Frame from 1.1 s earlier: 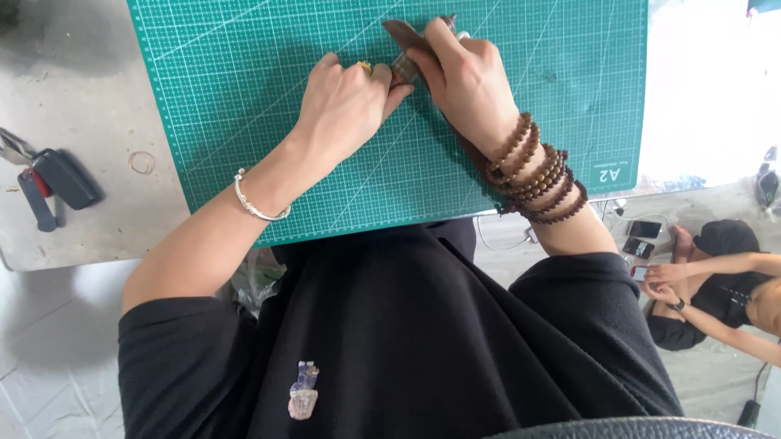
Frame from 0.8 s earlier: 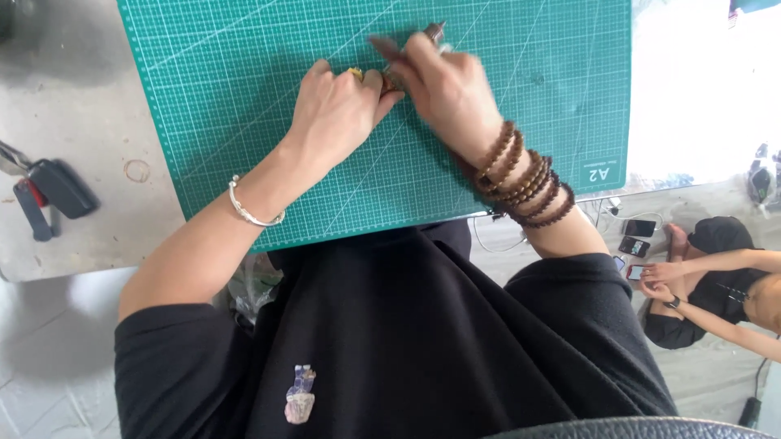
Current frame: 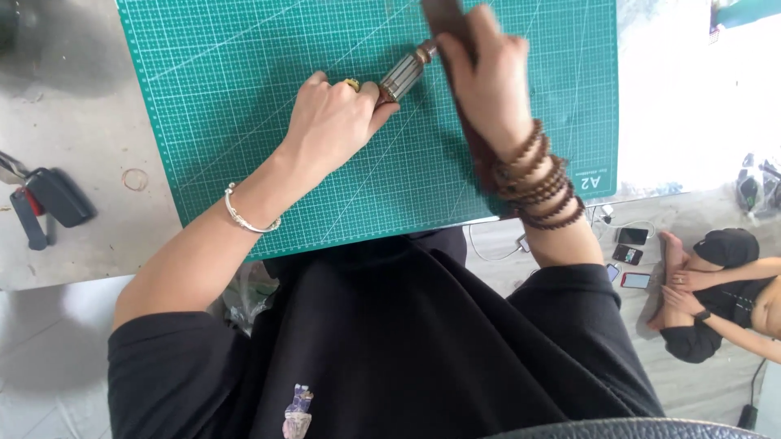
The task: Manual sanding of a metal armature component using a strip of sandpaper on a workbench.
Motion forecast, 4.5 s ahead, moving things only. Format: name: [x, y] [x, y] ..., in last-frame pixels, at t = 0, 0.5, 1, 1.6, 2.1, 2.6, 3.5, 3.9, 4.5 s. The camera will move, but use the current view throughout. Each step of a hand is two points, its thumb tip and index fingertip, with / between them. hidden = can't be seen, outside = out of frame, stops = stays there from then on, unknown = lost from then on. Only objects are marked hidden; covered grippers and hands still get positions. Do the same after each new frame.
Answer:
metal motor armature: [402, 76] [406, 84] [403, 95] [404, 103] [405, 110] [406, 113] [407, 104] [405, 104] [410, 107]
brown sandpaper strip: [470, 104] [514, 111] [564, 34] [535, 95] [513, 100] [532, 93] [524, 106] [510, 111] [480, 141]
left hand: [396, 102]/[364, 104] [398, 109]/[364, 106] [385, 114]/[355, 91] [391, 126]/[370, 97] [388, 125]/[400, 93] [392, 125]/[401, 95] [395, 120]/[397, 82] [391, 117]/[394, 82] [405, 133]/[398, 88]
right hand: [444, 32]/[461, 38] [495, 45]/[507, 43] [520, 29]/[523, 15] [498, 91]/[462, 78] [469, 101]/[433, 91] [497, 84]/[466, 60] [458, 109]/[472, 98] [438, 105]/[443, 95] [440, 120]/[422, 102]

